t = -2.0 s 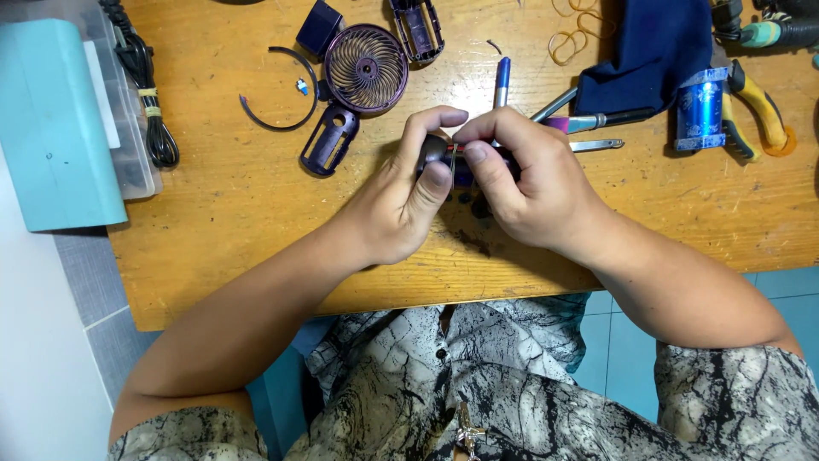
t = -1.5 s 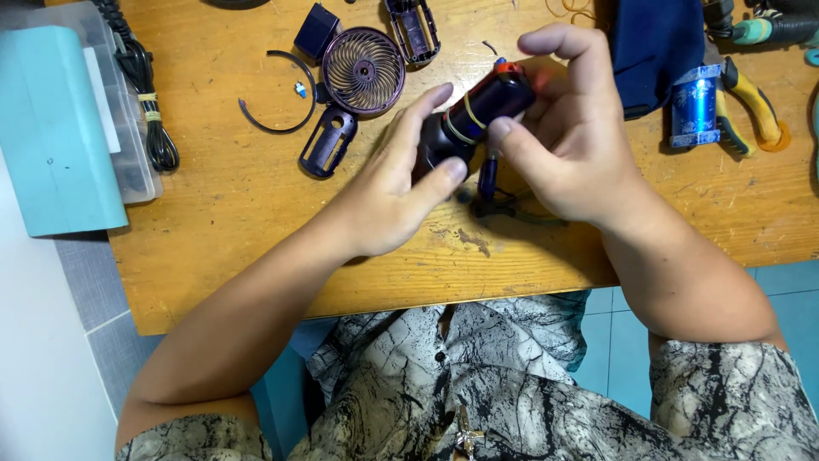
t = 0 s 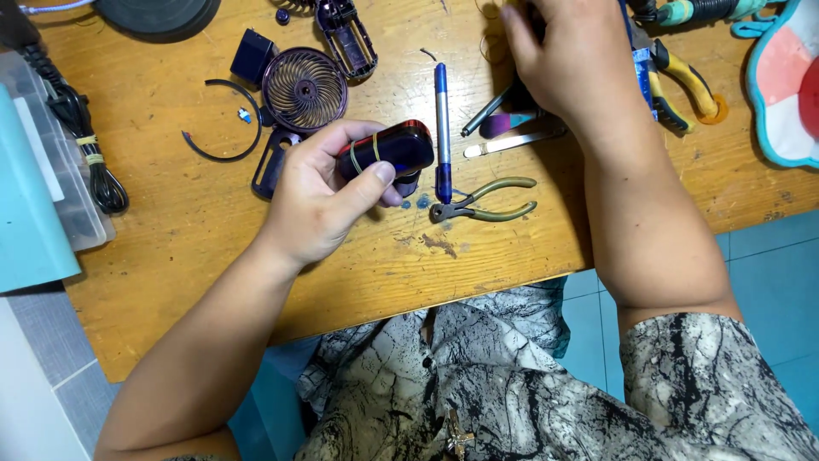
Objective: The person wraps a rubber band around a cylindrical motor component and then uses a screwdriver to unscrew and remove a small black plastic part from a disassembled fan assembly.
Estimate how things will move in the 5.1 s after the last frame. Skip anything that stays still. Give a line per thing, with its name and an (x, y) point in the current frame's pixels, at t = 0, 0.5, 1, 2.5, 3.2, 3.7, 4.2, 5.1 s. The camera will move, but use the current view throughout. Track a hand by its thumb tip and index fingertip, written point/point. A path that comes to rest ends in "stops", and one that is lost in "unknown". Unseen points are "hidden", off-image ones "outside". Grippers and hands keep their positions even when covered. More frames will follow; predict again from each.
purple and red cylindrical motor component: (386, 151) (397, 171) (385, 160) (385, 165) (390, 178) (329, 142) (342, 137) (337, 126)
yellow rubber band: hidden hidden hidden (421, 164) (418, 175) (344, 142) (361, 140) (357, 140)
yellow rubber band: (376, 147) (392, 163) (379, 148) (381, 151) (387, 167) (318, 170) (325, 162) (337, 149)
left hand: (390, 170)/(390, 134) (399, 179)/(414, 150) (387, 167)/(400, 142) (399, 167)/(394, 137) (402, 172)/(397, 126) (317, 136)/(340, 90) (337, 126)/(350, 91) (328, 104)/(336, 80)

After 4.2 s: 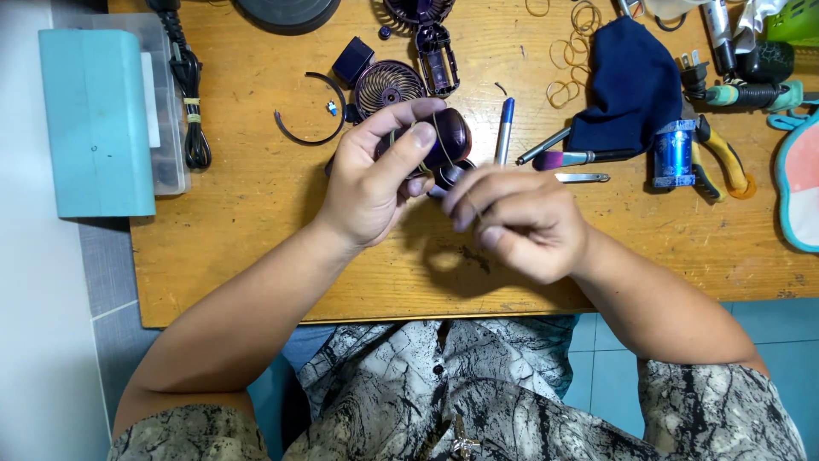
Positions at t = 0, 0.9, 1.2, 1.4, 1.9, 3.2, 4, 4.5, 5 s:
purple and red cylindrical motor component: (429, 142) (423, 133) (419, 131) (417, 132) (440, 167) (448, 167) (417, 130) (462, 225) (458, 180)
yellow rubber band: (444, 149) (444, 147) (439, 145) (436, 147) (448, 165) (472, 157) (434, 134) (486, 232) (466, 176)
yellow rubber band: (412, 160) (417, 153) (410, 150) (405, 155) (422, 183) (451, 159) (459, 192) (465, 214) (442, 189)
left hand: (430, 132)/(443, 106) (423, 112)/(429, 95) (409, 110)/(425, 92) (402, 111)/(423, 92) (435, 153)/(459, 141) (467, 169)/(465, 137) (416, 122)/(424, 103) (473, 230)/(493, 205) (477, 194)/(481, 157)
right hand: (478, 231)/(475, 247) (482, 223)/(482, 239) (479, 216)/(480, 234) (486, 218)/(485, 234) (475, 193)/(490, 218) (493, 172)/(474, 187) (472, 176)/(452, 168) (534, 173)/(508, 106) (547, 234)/(532, 151)

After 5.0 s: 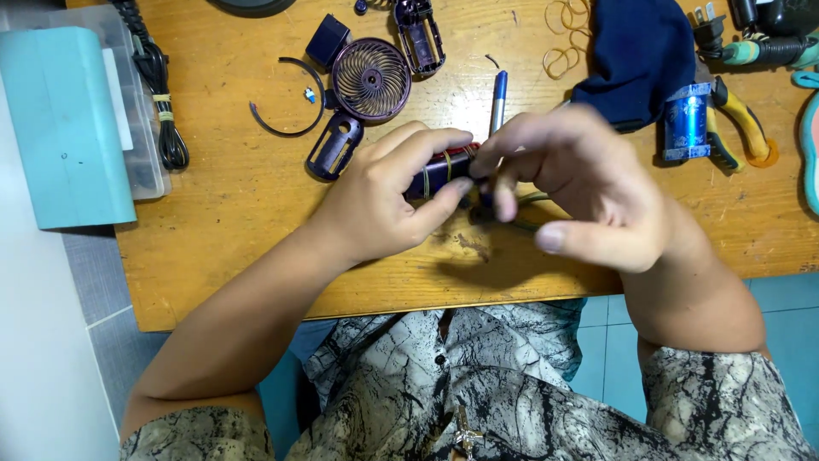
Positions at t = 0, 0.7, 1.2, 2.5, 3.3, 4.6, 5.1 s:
purple and red cylindrical motor component: (443, 170) (433, 145) (416, 128) (411, 127) (411, 132) (422, 202) (423, 171)
yellow rubber band: (449, 166) (453, 135) (432, 124) (425, 123) (417, 133) (435, 205) (447, 172)
yellow rubber band: (426, 181) (431, 142) hidden hidden (398, 157) (411, 185) (418, 173)
left hand: (464, 184)/(467, 144) (447, 151)/(438, 108) (416, 120)/(423, 92) (413, 120)/(423, 92) (396, 111)/(420, 89) (435, 223)/(454, 177) (452, 197)/(440, 152)
right hand: (539, 227)/(518, 136) (497, 198)/(503, 209) (448, 218)/(448, 200) (442, 215)/(442, 189) (427, 246)/(426, 195) (489, 198)/(480, 228) (605, 129)/(457, 144)

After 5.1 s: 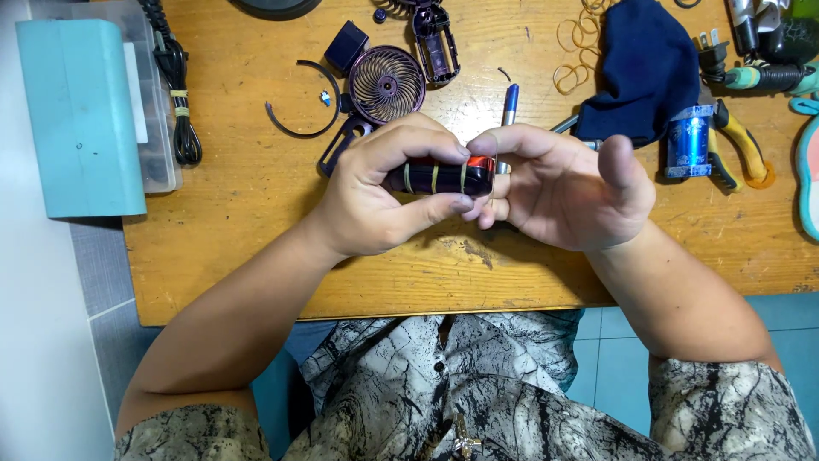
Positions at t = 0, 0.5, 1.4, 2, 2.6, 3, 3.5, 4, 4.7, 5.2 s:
purple and red cylindrical motor component: (440, 175) (449, 169) (453, 160) (462, 163) (458, 152) (436, 135) (442, 133) (435, 149) (450, 167) (450, 142)
yellow rubber band: (463, 177) (473, 169) (481, 153) hidden hidden (458, 124) (452, 119) (442, 137) (463, 161) (454, 139)
yellow rubber band: (435, 177) (448, 173) (447, 155) (461, 160) (450, 153) (432, 130) (429, 134) (430, 160) (447, 182) (451, 161)
left hand: (467, 201)/(457, 157) (475, 190)/(471, 153) (463, 174)/(479, 164) (488, 176)/(496, 160) (481, 167)/(487, 139) (455, 146)/(450, 100) (446, 143)/(457, 102) (431, 117)/(450, 139) (445, 142)/(472, 154) (428, 130)/(466, 103)
right hand: (621, 142)/(474, 151) (601, 148)/(470, 140) (574, 165)/(466, 138) (558, 168)/(472, 137) (549, 152)/(515, 106) (520, 172)/(525, 116) (471, 176)/(484, 111) (458, 184)/(461, 132) (477, 171)/(480, 133) (468, 187)/(479, 117)

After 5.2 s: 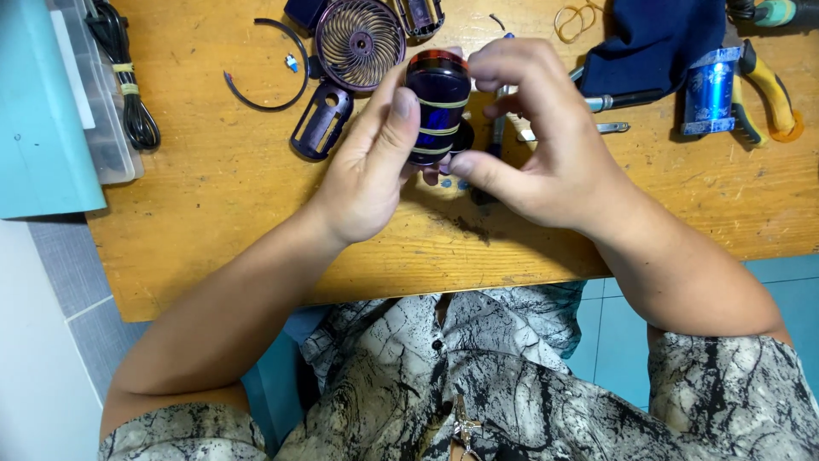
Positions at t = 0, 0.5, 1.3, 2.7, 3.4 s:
purple and red cylindrical motor component: (436, 108) (499, 73) (436, 131) (447, 123) (443, 119)
yellow rubber band: (442, 104) (527, 68) hidden hidden hidden
yellow rubber band: (439, 131) (497, 71) hidden hidden hidden
left hand: (408, 94)/(455, 59) (414, 103)/(392, 19) (424, 168)/(431, 91) (460, 143)/(464, 84) (453, 135)/(452, 89)
right hand: (459, 160)/(469, 75) (535, 91)/(550, 32) (434, 148)/(447, 101) (560, 34)/(562, 28) (575, 25)/(591, 25)

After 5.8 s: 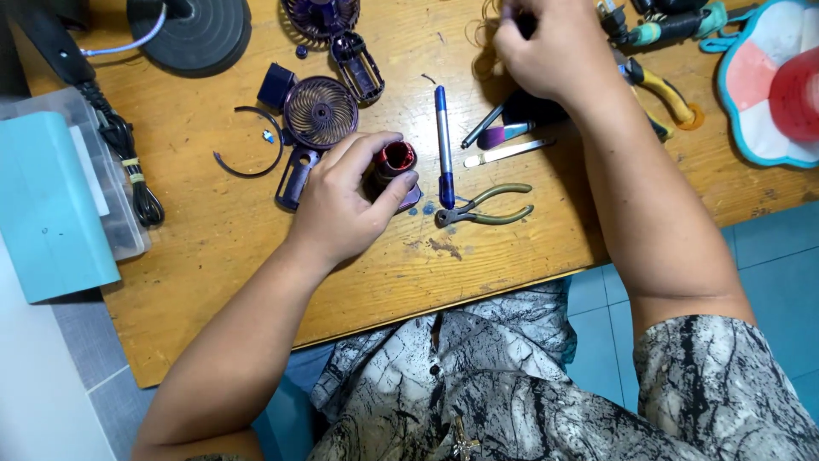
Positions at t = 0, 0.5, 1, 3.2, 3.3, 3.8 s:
left hand: (409, 175)/(399, 141) (408, 167)/(395, 133) (405, 161)/(391, 129) (17, 125)/(37, 124) (80, 135)/(101, 136) (398, 179)/(391, 179)
right hand: (509, 18)/(511, 18) (455, 128)/(460, 133) (458, 136)/(456, 149) (454, 135)/(450, 128) (449, 154)/(449, 143) (443, 184)/(434, 160)

